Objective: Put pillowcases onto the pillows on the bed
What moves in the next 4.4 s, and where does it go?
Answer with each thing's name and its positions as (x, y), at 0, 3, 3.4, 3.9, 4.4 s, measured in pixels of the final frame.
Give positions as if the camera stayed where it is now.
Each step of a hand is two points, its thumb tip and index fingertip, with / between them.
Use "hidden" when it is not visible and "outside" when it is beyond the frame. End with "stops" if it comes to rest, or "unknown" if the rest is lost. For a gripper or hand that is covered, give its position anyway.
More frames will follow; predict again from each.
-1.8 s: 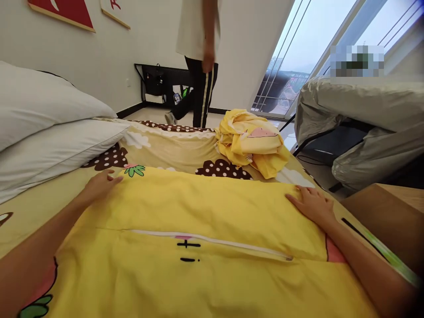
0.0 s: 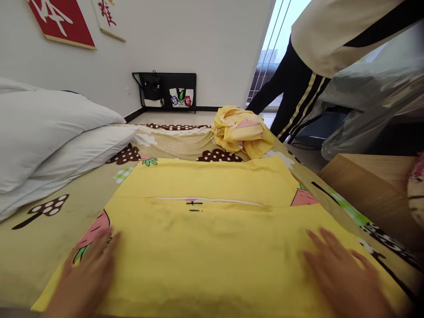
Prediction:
right hand: (303, 254)/(300, 229) (316, 257)/(311, 227) (277, 250)/(275, 228) (223, 246)/(216, 219) (241, 189)/(240, 185)

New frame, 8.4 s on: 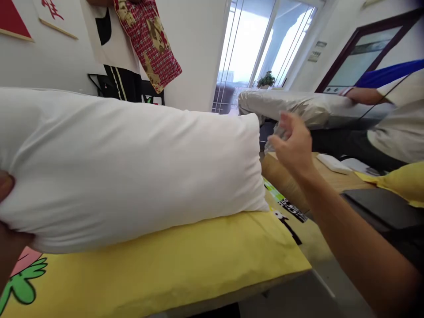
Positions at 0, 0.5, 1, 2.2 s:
white pillow: hidden (125, 194) (154, 191) (197, 199)
right hand: (264, 136)/(274, 116) (119, 197)/(123, 152) (77, 201)/(59, 191) (108, 277)/(104, 236)

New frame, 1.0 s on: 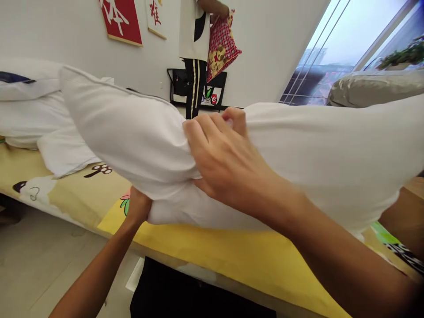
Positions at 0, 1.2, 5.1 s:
yellow strawberry-print pillowcase: (232, 252) (232, 252) (190, 199)
white pillow: (232, 168) (271, 192) (284, 195)
left hand: (161, 183)/(156, 171) (164, 184)/(161, 182) (219, 168)/(224, 171)
right hand: (198, 153)/(185, 143) (179, 222)/(185, 191) (264, 175)/(261, 179)

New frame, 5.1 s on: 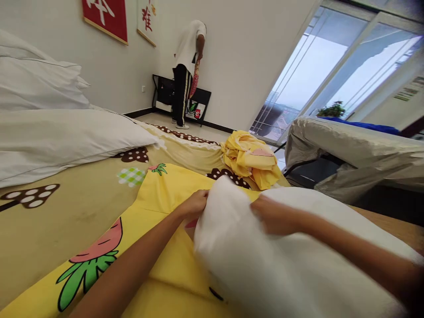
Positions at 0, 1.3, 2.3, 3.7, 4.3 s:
yellow strawberry-print pillowcase: (172, 243) (167, 244) outside (213, 317) (205, 307)
white pillow: (298, 252) (325, 287) (341, 249) (352, 284) (354, 290)
left hand: (214, 201)/(218, 204) (213, 212)/(214, 201) (244, 301)/(228, 315) outside outside
right hand: (269, 218)/(266, 223) outside/(268, 312) (239, 231)/(232, 236) (277, 290)/(253, 286) (279, 310)/(253, 298)

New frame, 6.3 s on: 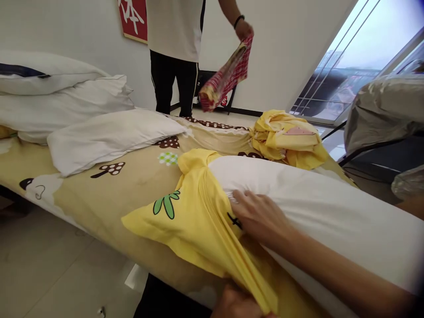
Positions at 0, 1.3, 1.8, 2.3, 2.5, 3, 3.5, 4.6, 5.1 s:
yellow strawberry-print pillowcase: (205, 221) (215, 220) (214, 210) (198, 209) (203, 213) (195, 215) (183, 212) (191, 217) (188, 208)
white pillow: (305, 216) (334, 227) (320, 209) (293, 215) (298, 215) (303, 219) (297, 218) (292, 222) (275, 216)
left hand: (282, 316)/outside (181, 186)/(178, 181) (167, 178)/(164, 175) (182, 242)/(188, 252) (193, 242)/(195, 261) (214, 257)/(219, 271) (132, 209)/(133, 214) (158, 192)/(165, 192) (142, 223)/(152, 220)
right hand: (240, 209)/(236, 213) (277, 277)/(254, 233) (290, 253)/(271, 229) (269, 251)/(239, 223) (270, 248)/(242, 206) (228, 227)/(226, 227) (238, 260)/(229, 255) unknown

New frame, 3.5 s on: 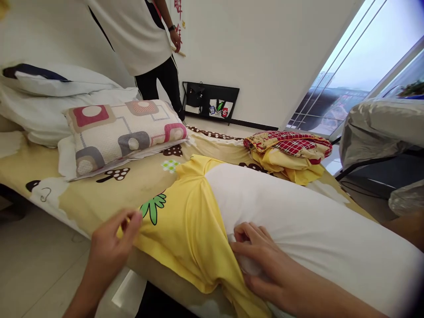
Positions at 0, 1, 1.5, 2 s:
yellow strawberry-print pillowcase: (189, 221) (196, 226) (191, 217) hidden
white pillow: (298, 230) (294, 234) (277, 228) (305, 235)
left hand: (141, 216)/(141, 221) (164, 200)/(170, 200) (146, 231)/(155, 228) unknown

